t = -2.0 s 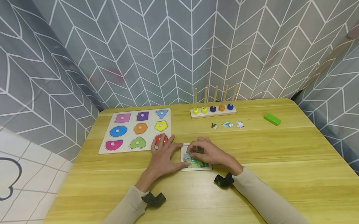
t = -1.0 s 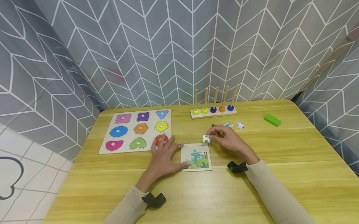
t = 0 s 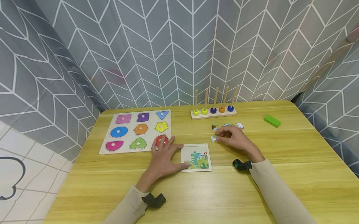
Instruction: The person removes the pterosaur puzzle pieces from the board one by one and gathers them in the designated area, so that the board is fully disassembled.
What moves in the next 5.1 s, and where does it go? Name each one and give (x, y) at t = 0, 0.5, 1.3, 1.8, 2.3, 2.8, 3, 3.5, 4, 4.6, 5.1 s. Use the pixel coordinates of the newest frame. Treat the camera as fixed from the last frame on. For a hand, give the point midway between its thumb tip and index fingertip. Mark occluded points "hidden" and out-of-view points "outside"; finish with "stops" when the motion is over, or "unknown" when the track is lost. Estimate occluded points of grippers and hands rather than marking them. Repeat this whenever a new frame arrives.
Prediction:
teal cross-shaped puzzle piece: (196, 156) (196, 156) (196, 156) (196, 156) (196, 156) (195, 156) (196, 155) (196, 155) (195, 155) (198, 152) (213, 141)
right hand: (215, 138) (216, 139) (210, 140) (197, 153) (194, 156) (194, 156) (194, 156) (195, 155) (194, 154) (197, 148) (212, 137)

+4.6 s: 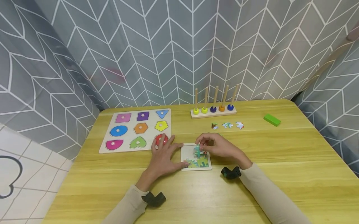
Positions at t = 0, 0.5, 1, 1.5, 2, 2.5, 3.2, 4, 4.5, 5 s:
teal cross-shaped puzzle piece: (198, 151) (213, 140) (223, 136) (228, 136) stops
right hand: (197, 147) (212, 136) (223, 132) (227, 131) (227, 134) (227, 137) (227, 135) (213, 141) (203, 151) (199, 158)

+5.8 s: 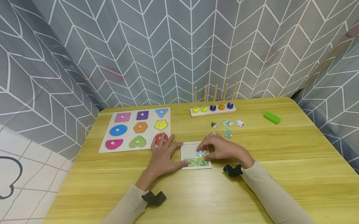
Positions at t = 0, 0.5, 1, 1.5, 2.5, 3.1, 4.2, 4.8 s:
blue puzzle piece with red mark: (201, 154) (204, 149) (222, 135) (234, 133) (239, 134) stops
right hand: (200, 157) (203, 150) (220, 137) (234, 133) (238, 134) (238, 134) (211, 144) (196, 155)

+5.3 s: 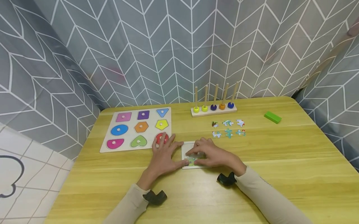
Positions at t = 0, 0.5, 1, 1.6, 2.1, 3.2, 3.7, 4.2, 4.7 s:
green puzzle piece with dark corner: (190, 161) (190, 161) (191, 161) (190, 161) (190, 161) (218, 145) stops
right hand: (189, 161) (189, 161) (188, 161) (189, 160) (188, 159) (217, 142) (216, 147) (215, 147) (206, 151)

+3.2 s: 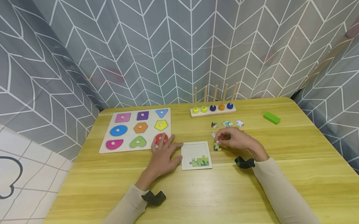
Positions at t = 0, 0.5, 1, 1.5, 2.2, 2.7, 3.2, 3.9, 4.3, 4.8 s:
right hand: (216, 143) (215, 148) (214, 148) (205, 152) (194, 162) (194, 163) (194, 163) (193, 162) (193, 161) (193, 158)

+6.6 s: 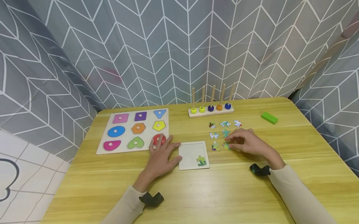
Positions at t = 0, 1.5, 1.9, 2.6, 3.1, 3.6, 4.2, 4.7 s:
lime and dark green puzzle piece: (201, 161) (201, 161) (201, 161) (201, 160) (201, 161) (210, 153) (238, 142) (242, 145)
right hand: (226, 145) (201, 159) (198, 161) (199, 161) (199, 161) (209, 151) (237, 138) (240, 142)

